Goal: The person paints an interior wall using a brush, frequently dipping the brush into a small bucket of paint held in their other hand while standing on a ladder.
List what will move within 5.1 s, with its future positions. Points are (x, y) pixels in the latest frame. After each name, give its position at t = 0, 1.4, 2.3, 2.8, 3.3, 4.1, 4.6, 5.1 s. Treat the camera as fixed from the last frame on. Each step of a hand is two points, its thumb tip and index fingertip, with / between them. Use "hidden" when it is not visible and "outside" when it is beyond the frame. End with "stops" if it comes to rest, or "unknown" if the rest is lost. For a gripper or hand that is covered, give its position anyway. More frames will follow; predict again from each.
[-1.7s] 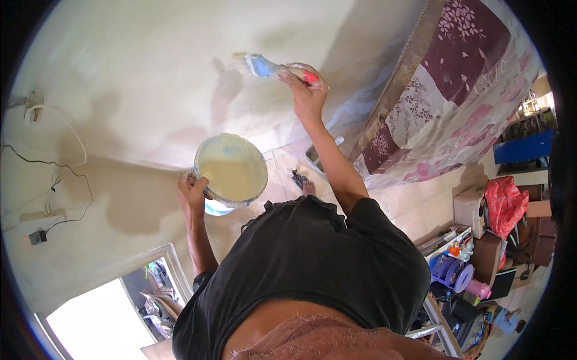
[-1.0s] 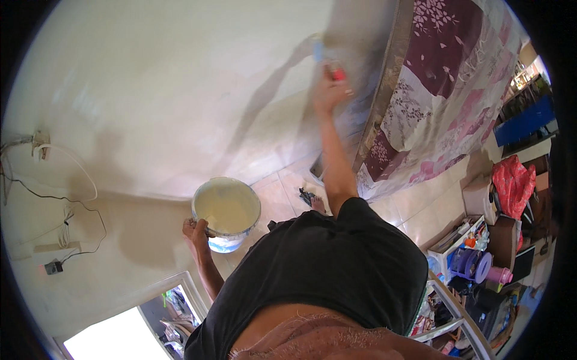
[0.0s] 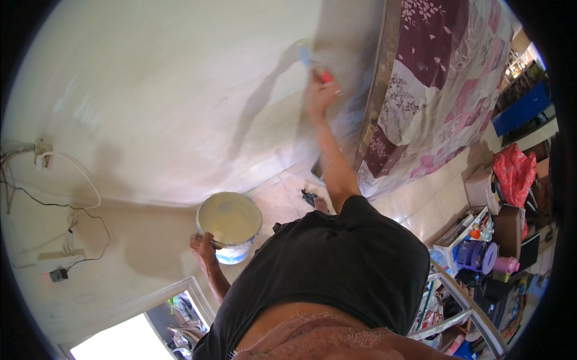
paintbrush with red-tipped handle: (312, 63) (261, 83) (239, 189) (235, 194) (228, 188) (246, 189) (249, 205) (253, 183)
small paint bucket: (229, 223) (227, 221) (231, 209) stops
left hand: (209, 234)/(208, 234) (206, 229)/(204, 230) (214, 216)/(211, 215) (215, 215)/(210, 215) (216, 218)/(212, 214) (212, 219)/(209, 217) stops
right hand: (313, 72)/(317, 69) (271, 87)/(274, 85) (239, 185)/(240, 180) (234, 194)/(236, 187) (234, 190)/(229, 183) (245, 187)/(249, 180) (253, 203)/(248, 193) (251, 180)/(257, 174)

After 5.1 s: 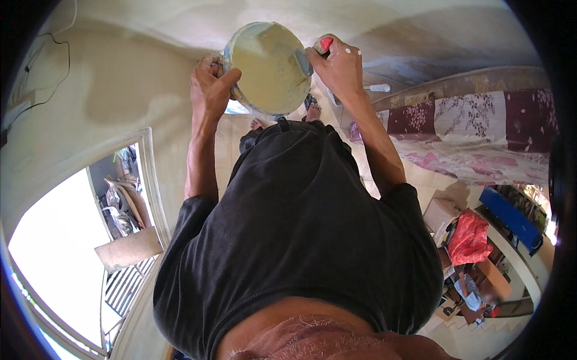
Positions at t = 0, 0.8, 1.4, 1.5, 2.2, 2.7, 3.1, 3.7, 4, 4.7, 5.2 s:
paintbrush with red-tipped handle: (309, 56) (292, 78) (297, 87) (294, 76) (376, 1) (460, 41) outside (466, 49) (411, 5) (480, 63) outside
small paint bucket: (268, 70) (268, 64) (267, 61) (269, 61) (262, 62) (246, 68) (242, 72) (237, 78) (240, 81) (244, 78) (237, 84)
left hand: (236, 70)/(229, 67) (234, 66)/(228, 63) (233, 61)/(230, 60) (235, 60)/(230, 56) (226, 64)/(224, 61) (212, 72)/(207, 74) (208, 77)/(203, 77) (203, 85)/(200, 84) (205, 87)/(202, 87) (210, 84)/(206, 84) (204, 87)/(200, 89)
right hand: (310, 51)/(320, 49) (299, 72)/(304, 60) (299, 84)/(304, 72) (299, 70)/(305, 59) (384, 10)/(390, 7) (458, 46)/(460, 48) outside (460, 50)/(463, 52) (407, 14)/(415, 14) (476, 62)/(476, 64) outside

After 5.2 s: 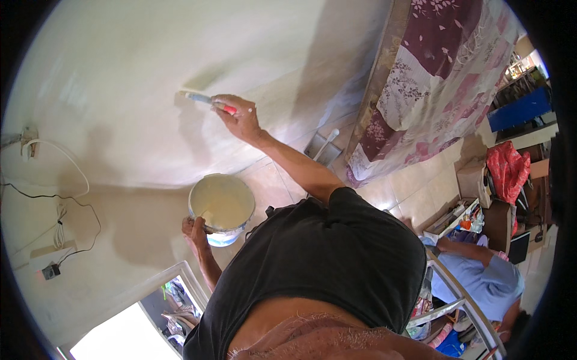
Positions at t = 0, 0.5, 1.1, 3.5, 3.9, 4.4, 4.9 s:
paintbrush with red-tipped handle: (209, 101) (360, 41) (292, 114) (347, 144) (345, 147) (295, 155) (252, 184)
small paint bucket: (222, 206) (222, 206) (228, 214) (223, 214) (226, 223) (229, 233) (228, 245)
gray long-handled dustpan: (322, 148) (322, 148) (322, 148) (315, 151) (307, 160) (271, 188) (233, 209)
left hand: (201, 219)/(199, 220) (203, 220)/(201, 224) (213, 225)/(209, 225) (207, 232)/(206, 234) (217, 241)/(215, 243) (226, 251)/(222, 253) (229, 262)/(225, 265)
right hand: (221, 104)/(221, 96) (366, 45)/(370, 46) (310, 117)/(311, 113) (327, 128)/(337, 121) (322, 134)/(331, 130) (280, 167)/(283, 158) (242, 203)/(242, 196)

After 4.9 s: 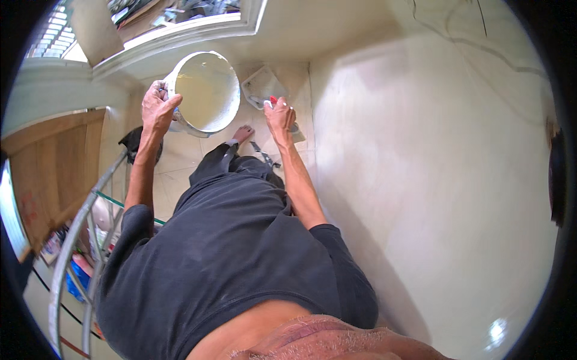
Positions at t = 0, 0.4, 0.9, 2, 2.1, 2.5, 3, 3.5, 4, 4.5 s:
paintbrush with red-tipped handle: (288, 123) (273, 95) (250, 86) (320, 187) (310, 181) (299, 177) (292, 156) (294, 145) (280, 168) (299, 176)
small paint bucket: (205, 94) (194, 99) (171, 83) (279, 141) (277, 149) (264, 165) (261, 171) (261, 163) (267, 145) (269, 144)
gray long-handled dustpan: (263, 88) (260, 95) (267, 85) (228, 90) stops
left hand: (178, 96)/(176, 87) (166, 104)/(161, 98) (138, 82)/(138, 75) (274, 107)/(280, 100) (274, 114)/(282, 109) (259, 131)/(264, 122) (257, 140)/(256, 128) (255, 133)/(259, 121) (260, 113)/(267, 105) (262, 110)/(268, 101)
right hand: (267, 104)/(277, 105) (251, 80)/(259, 83) (229, 71)/(235, 69) (345, 187)/(355, 198) (330, 181)/(342, 191) (291, 171)/(310, 182) (287, 155)/(295, 164) (290, 146)/(297, 155) (271, 174)/(282, 178) (294, 176)/(297, 186)

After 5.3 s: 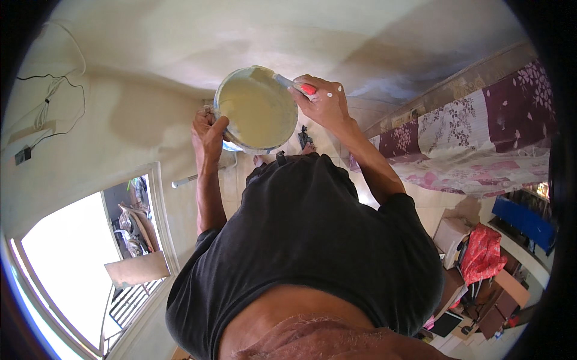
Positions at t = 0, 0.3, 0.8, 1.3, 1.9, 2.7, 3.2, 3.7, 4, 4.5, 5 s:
paintbrush with red-tipped handle: (284, 82) (281, 108) (241, 59) (324, 49) (213, 57) (230, 55) (377, 61) (267, 51) (363, 54) (285, 50) (348, 54)
small paint bucket: (255, 110) (251, 108) (203, 126) (180, 137) (172, 138) (182, 126) (189, 127) (195, 120) (195, 123) (199, 123) (196, 129)
left hand: (225, 117)/(220, 115) (222, 114)/(217, 114) (178, 138)/(175, 137) (155, 149)/(153, 147) (147, 149)/(144, 151) (153, 138)/(151, 138) (159, 136)/(157, 136) (164, 130)/(162, 132) (165, 132)/(164, 134) (170, 133)/(168, 135) (170, 143)/(168, 145)
right hand: (290, 92)/(298, 87) (285, 103)/(288, 99) (244, 63)/(248, 56) (319, 53)/(325, 50) (221, 62)/(222, 54) (233, 62)/(237, 54) (369, 64)/(376, 63) (272, 58)/(276, 51) (359, 60)/(364, 57) (281, 56)/(288, 50) (342, 59)/(345, 53)

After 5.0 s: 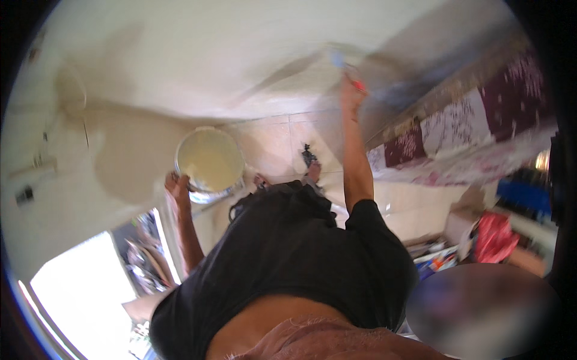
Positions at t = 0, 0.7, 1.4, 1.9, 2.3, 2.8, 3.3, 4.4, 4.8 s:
paintbrush with red-tipped handle: (344, 68) (252, 133) (249, 131) (259, 140) (258, 139) (259, 124) (270, 135) (267, 152) (258, 146)
small paint bucket: (209, 163) (230, 150) (238, 152) (239, 150) (239, 149) (241, 152) (243, 152) stops
left hand: (185, 180)/(182, 183) (209, 156)/(203, 153) (215, 157)/(209, 151) (214, 157)/(210, 152) (214, 156)/(211, 153) (215, 160)/(211, 156) (219, 158)/(215, 152) (224, 150)/(219, 148) (225, 153)/(219, 151)
right hand: (339, 74)/(340, 68) (254, 132)/(258, 124) (251, 135)/(250, 127) (261, 140)/(265, 132) (262, 144)/(263, 133) (262, 131)/(267, 125) (269, 130)/(278, 126) (276, 151)/(274, 142) (275, 140)/(273, 136)

